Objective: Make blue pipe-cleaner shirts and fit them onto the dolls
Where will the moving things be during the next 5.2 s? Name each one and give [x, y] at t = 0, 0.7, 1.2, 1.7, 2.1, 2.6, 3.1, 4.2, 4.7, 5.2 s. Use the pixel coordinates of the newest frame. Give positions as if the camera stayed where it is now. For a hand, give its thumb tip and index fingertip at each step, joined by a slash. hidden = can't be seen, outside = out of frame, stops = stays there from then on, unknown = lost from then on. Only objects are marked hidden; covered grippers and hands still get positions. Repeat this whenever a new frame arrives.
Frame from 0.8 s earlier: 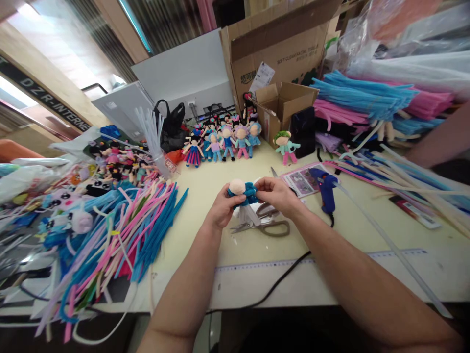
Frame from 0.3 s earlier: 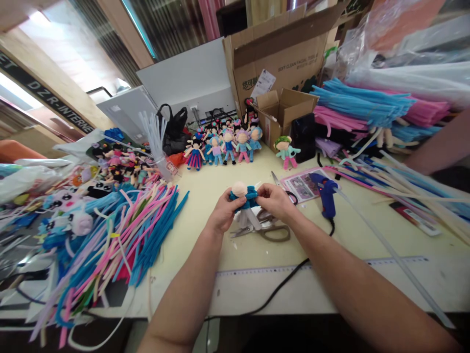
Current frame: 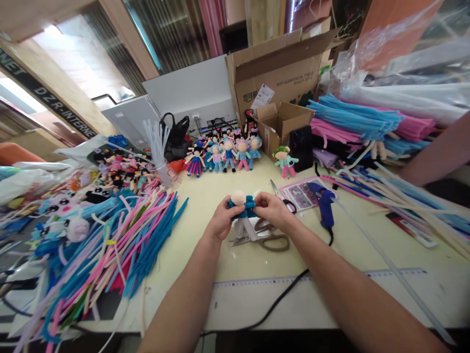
doll with blue pipe-cleaner shirt and white legs: [243, 209] [242, 210] [241, 207] [241, 207] [243, 207] [244, 206] [233, 204] [240, 208] [242, 207] [245, 207]
left hand: [246, 207]/[240, 198] [245, 209]/[240, 201] [252, 205]/[242, 199] [249, 205]/[240, 198] [248, 205]/[242, 195] [246, 206]/[242, 191] [236, 199]/[232, 190] [250, 212]/[241, 190] [247, 208]/[246, 200] [250, 207]/[243, 200]
right hand: [254, 210]/[254, 207] [254, 210]/[251, 203] [252, 208]/[253, 208] [250, 208]/[250, 204] [253, 208]/[249, 202] [250, 209]/[248, 203] [242, 214]/[235, 199] [248, 208]/[253, 210] [250, 205]/[253, 204] [253, 205]/[255, 206]

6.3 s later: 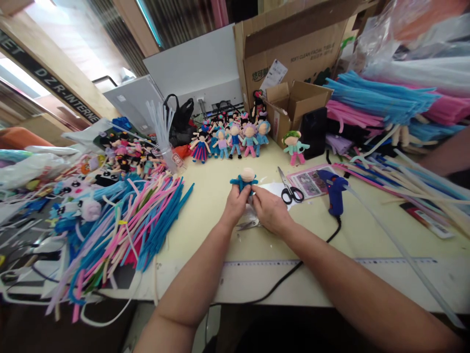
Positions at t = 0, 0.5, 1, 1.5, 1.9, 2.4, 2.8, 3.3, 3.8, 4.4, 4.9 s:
doll with blue pipe-cleaner shirt and white legs: [247, 188] [249, 189] [254, 192] [251, 190] [254, 191] [259, 197] [257, 195] [259, 194] [252, 194] [251, 193] [256, 196]
left hand: [251, 186]/[249, 183] [256, 190]/[255, 193] [257, 194]/[256, 191] [259, 191]/[260, 187] [246, 180]/[252, 183] [254, 194]/[248, 192] [249, 195]/[245, 196] [253, 194]/[248, 189] [251, 191]/[246, 183] [257, 192]/[259, 194] [256, 189]/[262, 194]
right hand: [253, 197]/[248, 193] [260, 186]/[259, 183] [260, 191]/[264, 193] [258, 186]/[261, 187] [250, 195]/[254, 187] [249, 196]/[251, 194] [250, 198]/[253, 192] [252, 200]/[254, 186] [258, 191]/[258, 181] [264, 181]/[260, 179] [265, 185]/[265, 187]

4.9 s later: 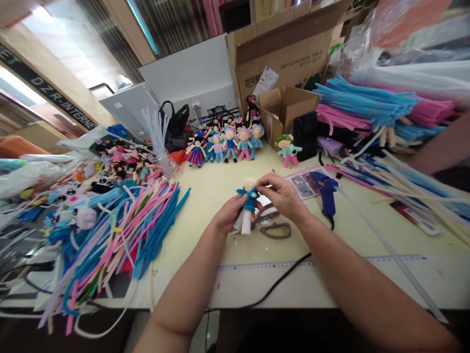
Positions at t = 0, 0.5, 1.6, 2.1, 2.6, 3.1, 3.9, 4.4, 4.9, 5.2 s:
doll with blue pipe-cleaner shirt and white legs: [250, 200] [250, 203] [239, 194] [239, 195] [247, 199] [248, 201] [251, 204] [254, 201] [252, 198] [249, 194]
left hand: [249, 193]/[256, 197] [254, 196]/[258, 201] [249, 190]/[249, 191] [246, 189]/[245, 191] [256, 201]/[257, 200] [260, 204]/[258, 201] [247, 197]/[245, 192] [246, 196]/[251, 191] [245, 193]/[246, 188] [245, 194]/[244, 192]
right hand: [258, 188]/[258, 190] [257, 192]/[256, 195] [247, 203]/[248, 202] [247, 203]/[247, 209] [253, 192]/[253, 190] [251, 196]/[256, 192] [249, 197]/[249, 195] [252, 192]/[251, 191] [254, 190]/[265, 186] [249, 199]/[254, 200]

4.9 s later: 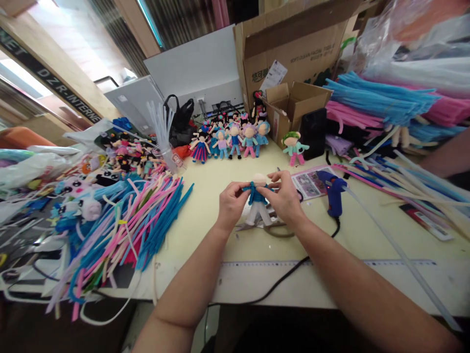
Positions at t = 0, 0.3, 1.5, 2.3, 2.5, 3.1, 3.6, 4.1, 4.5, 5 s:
doll with blue pipe-cleaner shirt and white legs: [257, 195] [253, 192] [256, 196] [256, 200] [258, 199] [258, 201] [255, 199] [257, 190] [252, 187] [252, 186]
right hand: [259, 188]/[270, 183] [254, 196]/[259, 198] [256, 191]/[257, 187] [254, 190]/[251, 188] [256, 189]/[253, 188] [257, 190]/[254, 187] [252, 201]/[252, 185] [255, 190]/[261, 185] [256, 188]/[252, 184] [254, 190]/[251, 185]

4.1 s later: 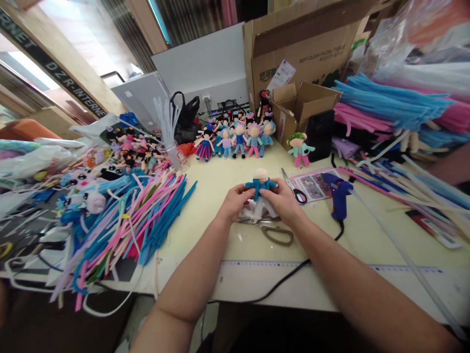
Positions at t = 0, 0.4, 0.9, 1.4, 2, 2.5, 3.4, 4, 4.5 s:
doll with blue pipe-cleaner shirt and white legs: [261, 189] [256, 186] [256, 185] [254, 186] [255, 184] [248, 182] [258, 194] [254, 191] [257, 193]
left hand: [256, 189]/[254, 189] [253, 184]/[250, 192] [261, 192]/[257, 192] [259, 190]/[257, 191] [260, 188]/[259, 186] [252, 184]/[252, 182] [259, 191]/[260, 197] [259, 192]/[259, 191] [261, 194]/[261, 189]
right hand: [259, 190]/[265, 185] [261, 187]/[256, 184] [258, 189]/[255, 185] [259, 189]/[255, 182] [262, 188]/[263, 187] [257, 196]/[250, 194] [268, 189]/[266, 188] [263, 188]/[267, 187] [265, 192]/[264, 190]

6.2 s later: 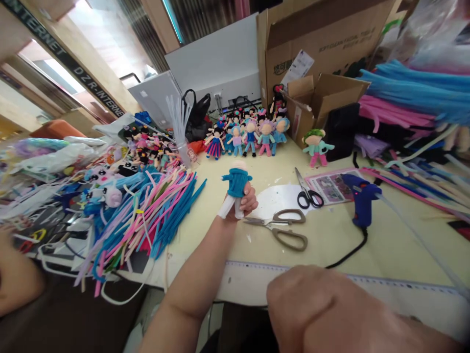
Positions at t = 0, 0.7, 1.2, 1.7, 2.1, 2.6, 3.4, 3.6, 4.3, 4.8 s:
doll with blue pipe-cleaner shirt and white legs: [237, 184] [247, 188] [268, 185] [264, 189] [264, 189] [262, 188] [264, 192] [262, 190] [255, 190] [259, 195]
left hand: [246, 182]/[245, 195] [248, 176]/[252, 192] [264, 189]/[261, 184] [258, 193]/[259, 187] [259, 192]/[259, 187] [257, 184]/[257, 184] [265, 190]/[261, 182] [264, 188]/[259, 181] [249, 183]/[253, 175] [260, 188]/[252, 182]

